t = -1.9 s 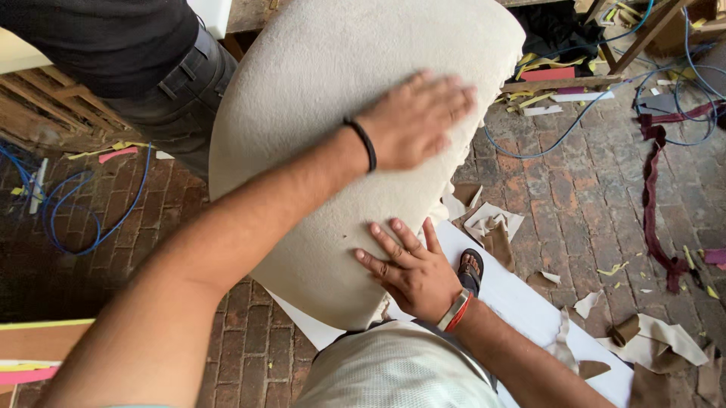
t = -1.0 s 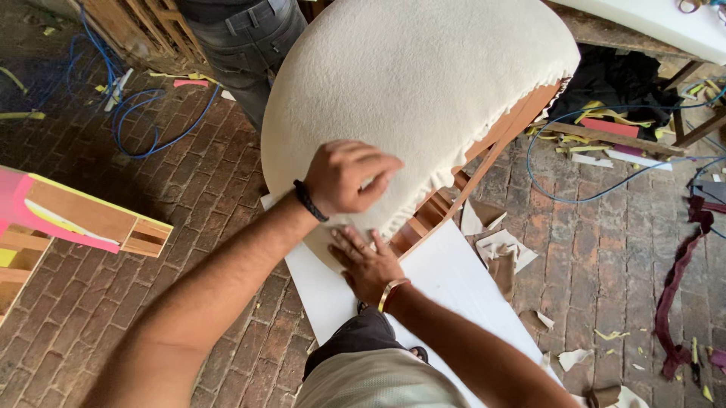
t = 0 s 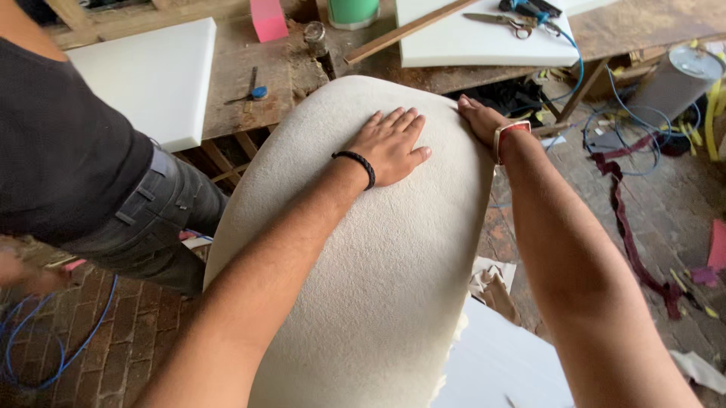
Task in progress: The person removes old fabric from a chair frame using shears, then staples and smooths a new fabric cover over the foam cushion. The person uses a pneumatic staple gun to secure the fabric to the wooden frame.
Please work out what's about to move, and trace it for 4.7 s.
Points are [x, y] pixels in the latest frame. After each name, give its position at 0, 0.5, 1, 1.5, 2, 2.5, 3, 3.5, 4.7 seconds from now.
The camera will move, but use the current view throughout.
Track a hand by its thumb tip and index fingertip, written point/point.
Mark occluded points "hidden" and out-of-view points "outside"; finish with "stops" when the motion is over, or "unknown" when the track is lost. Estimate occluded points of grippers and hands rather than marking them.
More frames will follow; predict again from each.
left hand: [425, 152]/[416, 116] [436, 194]/[446, 148] [420, 352]/[451, 303] outside outside [430, 188]/[439, 147] [443, 207]/[457, 164] [467, 386]/[498, 330] [380, 117]/[374, 98]
right hand: [457, 100]/[455, 100] [425, 220]/[445, 169] [406, 377]/[442, 332] [409, 270]/[475, 228] [302, 299]/[313, 218] [443, 210]/[456, 162] [487, 129]/[480, 114] [519, 115]/[490, 118] [456, 128]/[478, 122]

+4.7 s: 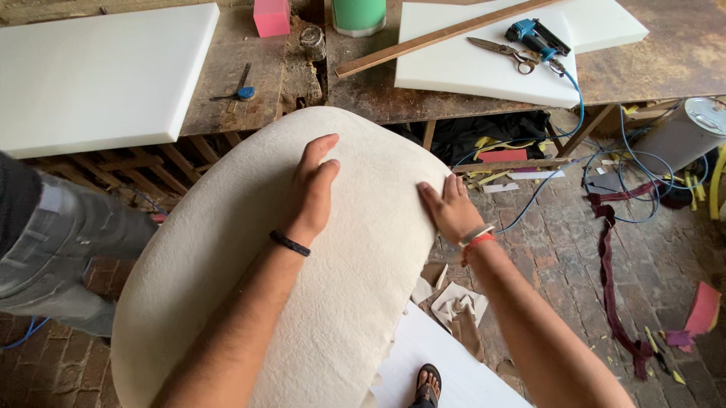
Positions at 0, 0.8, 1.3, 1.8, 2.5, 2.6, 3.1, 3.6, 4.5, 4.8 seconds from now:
left hand: [331, 164]/[333, 139] [322, 159]/[318, 140] [284, 138]/[288, 115] [338, 143]/[320, 120] [337, 219]/[333, 178] [331, 211]/[328, 173] [331, 218]/[331, 177] [296, 229]/[325, 185] outside/[422, 403] outside
right hand: [415, 182]/[446, 173] [426, 155]/[435, 142] [306, 215]/[307, 163] [385, 186]/[402, 153] [366, 239]/[399, 198] [332, 269]/[376, 223] [334, 358]/[423, 316] [211, 379]/[262, 284] outside outside

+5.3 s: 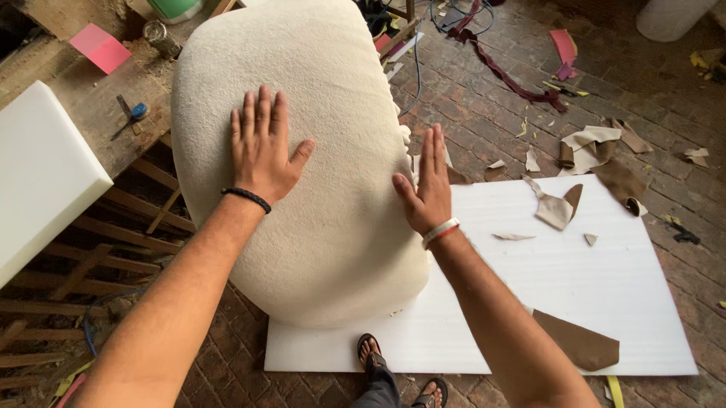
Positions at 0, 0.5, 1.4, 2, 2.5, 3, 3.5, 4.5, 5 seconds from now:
left hand: [316, 137]/[280, 88] [315, 144]/[288, 94] [317, 137]/[288, 85] [311, 131]/[284, 87] [389, 235]/[383, 194] [385, 312]/[407, 282] [373, 316]/[373, 310] [373, 289]/[375, 289] [367, 310]/[375, 313]
right hand: [395, 175]/[431, 129] [305, 271]/[308, 205] [325, 143]/[370, 84] [381, 262]/[426, 231] [414, 334]/[437, 330] [431, 334]/[445, 330] [445, 332]/[451, 327] [444, 350]/[446, 344] [449, 355]/[449, 350]

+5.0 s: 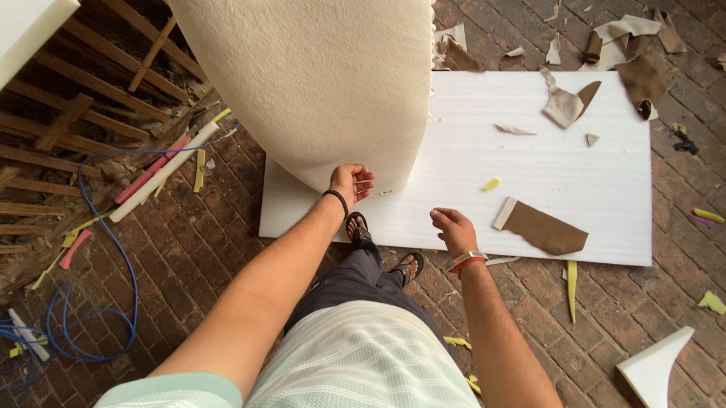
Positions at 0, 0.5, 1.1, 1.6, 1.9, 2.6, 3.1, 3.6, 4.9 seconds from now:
cream upholstered chair with wooden frame: [318, 79] [318, 79] [318, 79] [318, 79] [318, 79] [321, 113] [312, 87] [286, 25] [267, 23]
left hand: [359, 167]/[366, 171] [342, 154]/[368, 157] [352, 153]/[375, 158] [383, 131]/[389, 121] [371, 139]/[379, 127] [368, 150]/[375, 136] [376, 151]/[378, 137] [450, 118]/[455, 108] [373, 65]/[376, 76]
right hand: [434, 212]/[434, 211] [438, 206]/[426, 207] [455, 222]/[444, 222] [467, 242]/[456, 240] [465, 239]/[455, 238] [464, 233]/[454, 232] [477, 222]/[465, 221] [501, 156]/[488, 159] [508, 71]/[494, 83]

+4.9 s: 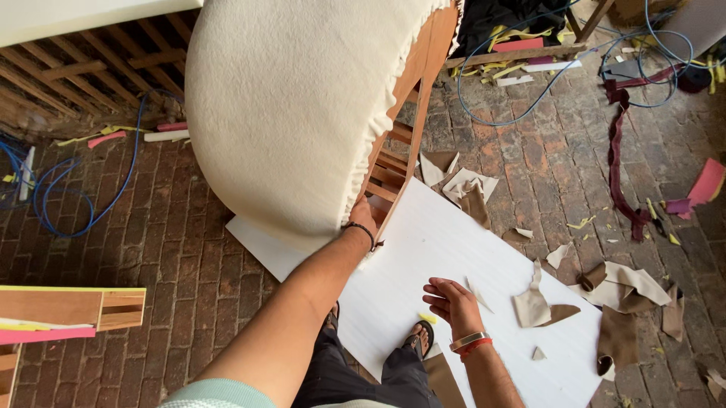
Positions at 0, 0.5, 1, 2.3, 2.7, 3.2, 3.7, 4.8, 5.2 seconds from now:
cream upholstered chair with wooden frame: [318, 113] [326, 105] [331, 91] stops
blue pneumatic staple gun: hidden hidden hidden outside outside outside outside outside [522, 13]
left hand: [362, 196]/[367, 201] [361, 215]/[376, 216] [400, 261]/[402, 246] [572, 42]/[569, 30] outside outside outside [478, 20]/[464, 31] [514, 151]/[501, 159]
right hand: [442, 281]/[431, 280] [382, 237]/[375, 235] [428, 250]/[419, 245] [614, 82]/[596, 84] [622, 41]/[601, 47] outside outside outside [519, 44]/[507, 39]

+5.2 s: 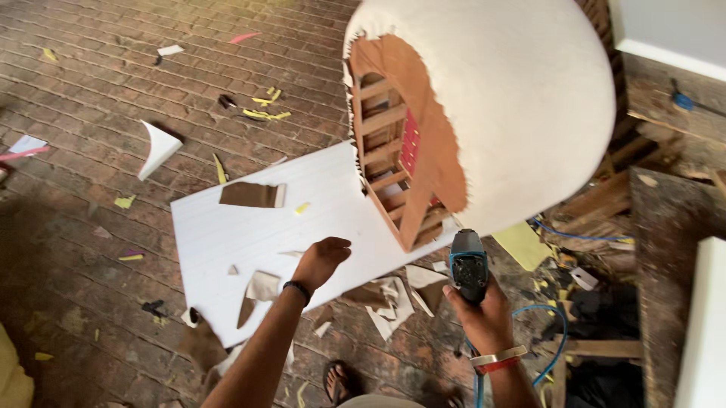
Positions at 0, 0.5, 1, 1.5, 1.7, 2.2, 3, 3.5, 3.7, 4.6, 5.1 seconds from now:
blue pneumatic staple gun: [468, 269] [418, 172] [385, 111] [349, 102] [344, 86] [359, 92] [360, 96] [371, 110] [364, 99] [367, 101] [352, 125]
left hand: [351, 255]/[353, 248] [336, 187]/[340, 180] [365, 87]/[374, 97] [392, 112]/[388, 116] [402, 121]/[393, 125] [402, 120]/[400, 127] [400, 121]/[404, 126] [401, 116]/[391, 120] [400, 119]/[392, 122] [400, 112]/[392, 115] [382, 126]/[382, 135]
right hand: [450, 290]/[463, 283] [400, 194]/[412, 196] [373, 137]/[387, 135] [340, 129]/[356, 131] [337, 119]/[362, 111] [354, 121]/[380, 115] [353, 130]/[381, 120] [363, 137]/[386, 135] [356, 129]/[385, 123] [359, 128]/[378, 126] [340, 147]/[356, 149]

